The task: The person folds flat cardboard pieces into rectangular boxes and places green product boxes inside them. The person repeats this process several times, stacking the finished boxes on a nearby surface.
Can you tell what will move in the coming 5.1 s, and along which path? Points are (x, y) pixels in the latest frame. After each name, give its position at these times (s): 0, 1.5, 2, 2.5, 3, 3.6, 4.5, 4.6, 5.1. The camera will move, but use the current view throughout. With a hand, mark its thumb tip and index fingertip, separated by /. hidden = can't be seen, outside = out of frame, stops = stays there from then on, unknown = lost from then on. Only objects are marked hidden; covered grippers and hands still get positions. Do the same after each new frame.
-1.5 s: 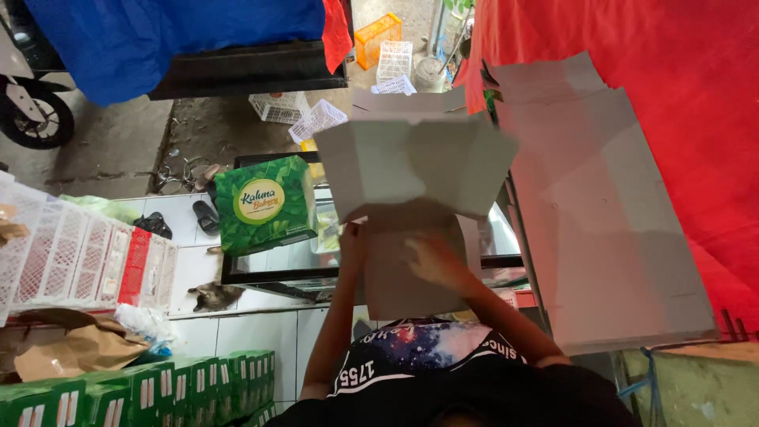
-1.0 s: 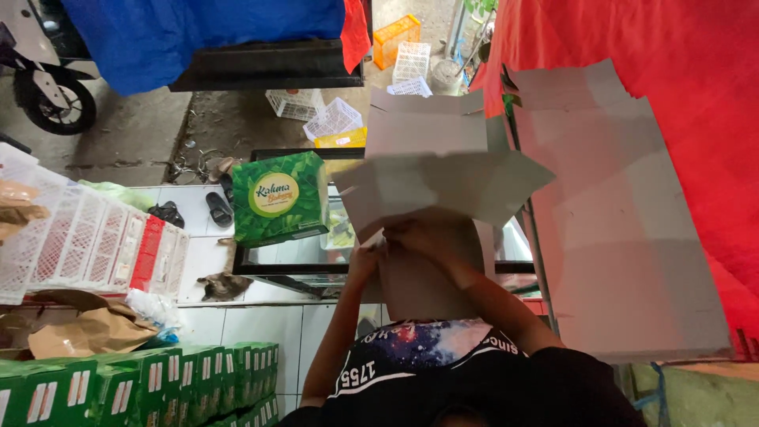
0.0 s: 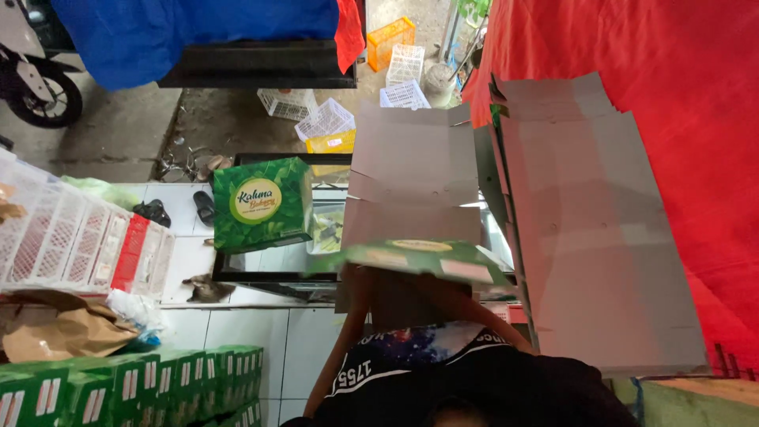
green Kaluna Bakery cardboard box: (413, 270) (412, 255) (407, 248) (400, 247) (395, 248) (402, 248) (449, 216) (451, 214) (483, 265)
left hand: (372, 260)/(364, 254) (386, 257)/(388, 260) (430, 292)/(423, 273) (444, 290)/(434, 266) (431, 294)/(433, 266) (426, 264)/(410, 244) (417, 260)/(423, 243) (414, 256)/(421, 242) (415, 273)/(416, 272)
right hand: (449, 230)/(463, 198) (452, 273)/(449, 265) (461, 288)/(468, 280) (454, 297)/(469, 293) (468, 317)/(473, 303) (448, 307)/(483, 300) (455, 251)/(465, 226) (470, 242)/(474, 224) (465, 249)/(467, 231)

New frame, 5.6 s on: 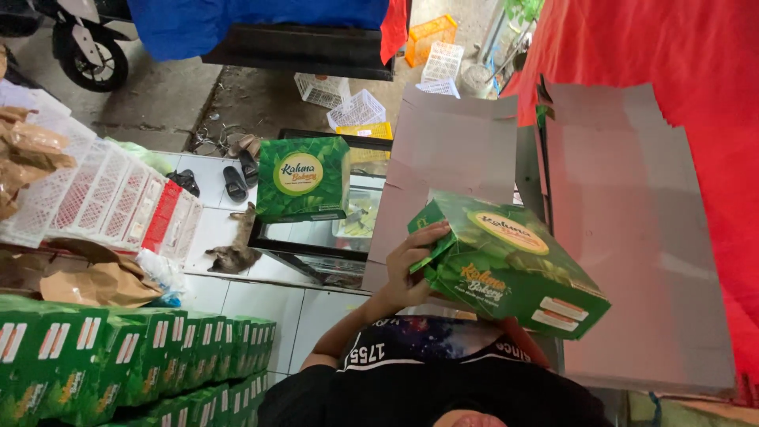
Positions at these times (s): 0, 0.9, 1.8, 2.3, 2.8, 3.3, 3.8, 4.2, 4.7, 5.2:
green Kaluna Bakery cardboard box: (504, 261) (458, 202) (455, 245) (446, 261) (459, 233) (445, 230) (389, 172) (305, 153) (291, 143) (291, 143)
left hand: (443, 272)/(432, 256) (398, 183)/(391, 174) (384, 238)/(381, 213) (402, 252)/(388, 231) (411, 246)/(393, 214) (411, 243)/(395, 233) (353, 204)/(339, 183) (273, 178)/(265, 172) (355, 228)/(349, 218) (398, 268)/(374, 242)
right hand: (493, 248)/(495, 231) (474, 247)/(471, 239) (528, 240)/(508, 232) (498, 248)/(491, 250) (494, 242)/(498, 223) (482, 231)/(495, 224) (455, 183)/(459, 166) (358, 139)/(365, 137) (476, 238)/(497, 232) (461, 267)/(499, 255)

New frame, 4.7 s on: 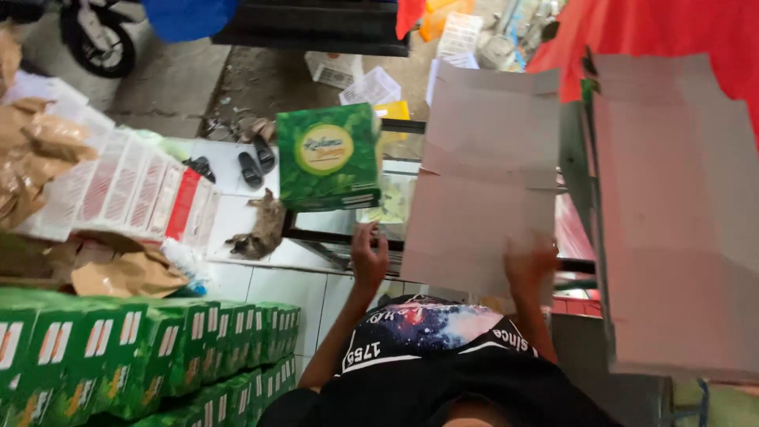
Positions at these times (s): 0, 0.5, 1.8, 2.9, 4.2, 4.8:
green Kaluna Bakery cardboard box: (486, 180) (486, 180) (490, 201) (522, 186) (477, 183) (479, 185)
left hand: (379, 234)/(372, 223) (424, 272)/(398, 246) (408, 261)/(408, 248) (425, 311)/(422, 298) (429, 252)/(421, 249) (424, 248)/(426, 242)
right hand: (504, 238)/(525, 231) (487, 268)/(527, 254) (530, 288)/(550, 255) (562, 266)/(567, 257) (506, 270)/(517, 272) (510, 256)/(516, 266)

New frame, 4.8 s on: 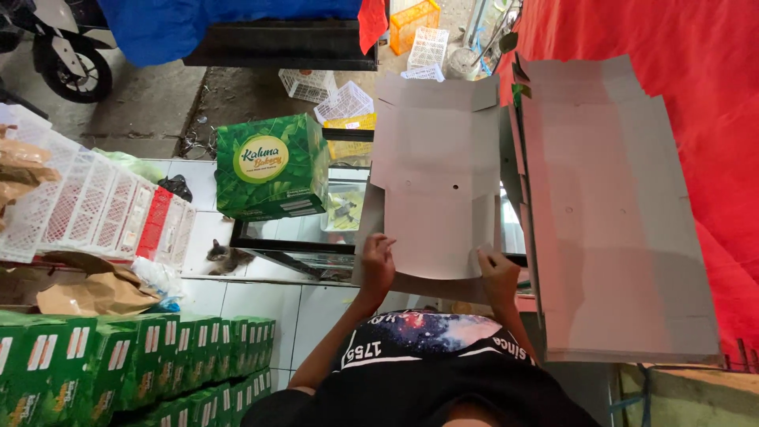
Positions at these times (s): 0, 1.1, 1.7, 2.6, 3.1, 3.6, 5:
green Kaluna Bakery cardboard box: (436, 180) (433, 179) (435, 183) (436, 186) (433, 190) (444, 190) (450, 188)
left hand: (393, 247)/(395, 240) (461, 284)/(470, 259) (454, 288)/(459, 275) (433, 269)/(445, 260) (373, 278)/(364, 264) (381, 270)/(383, 278) (401, 262)/(394, 260)
right hand: (478, 251)/(486, 261) (483, 263)/(492, 267) (463, 274)/(464, 266) (461, 267)/(481, 250) (448, 274)/(460, 261) (397, 280)/(401, 274) (418, 263)/(415, 256)

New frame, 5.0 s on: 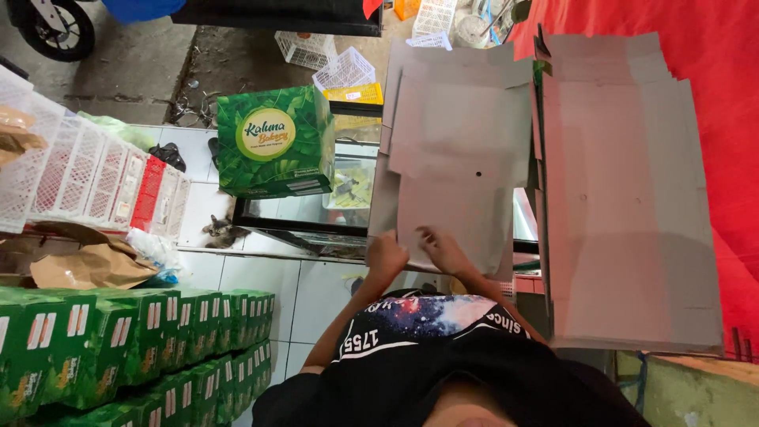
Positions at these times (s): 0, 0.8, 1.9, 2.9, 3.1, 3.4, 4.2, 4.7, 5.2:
green Kaluna Bakery cardboard box: (458, 168) (440, 179) (462, 179) (453, 181) (452, 185) (450, 178) (456, 211) (456, 238) (459, 255)
left hand: (405, 243)/(398, 241) (399, 177)/(403, 169) (492, 206)/(491, 202) (465, 191)/(465, 192) (435, 189)/(434, 188) (395, 181)/(392, 179) (398, 204)/(400, 208) (400, 211)/(405, 207) (391, 209)/(405, 212)
right hand: (423, 244)/(419, 237) (464, 211)/(466, 194) (486, 216)/(487, 210) (482, 202)/(488, 205) (489, 207)/(491, 200) (486, 211)/(489, 202) (409, 197)/(411, 195) (505, 221)/(504, 215) (528, 255)/(529, 245)

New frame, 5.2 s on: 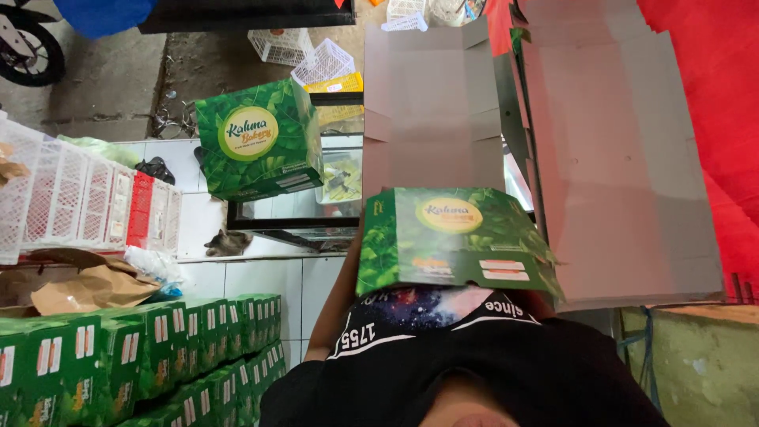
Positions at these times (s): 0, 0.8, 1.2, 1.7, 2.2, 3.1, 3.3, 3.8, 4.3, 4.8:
green Kaluna Bakery cardboard box: (451, 241) (442, 218) (408, 189) (434, 208) (395, 205) (465, 224) (421, 191) (472, 208) (493, 246) (469, 212)
left hand: (379, 202)/(393, 204) (403, 210)/(400, 205) (449, 210)/(445, 194) (421, 230)/(426, 226) (435, 234)/(434, 223) (353, 191)/(300, 182) (379, 186)/(371, 167) (410, 218)/(425, 211) (433, 238)/(437, 219) (407, 208)/(403, 209)
right hand: (518, 234)/(519, 223) (536, 209)/(542, 199) (463, 218)/(463, 214) (524, 208)/(521, 208) (470, 239)/(470, 234) (602, 230)/(593, 202) (523, 185)/(537, 154) (465, 212)/(473, 194) (454, 214)/(458, 192) (441, 207)/(440, 180)

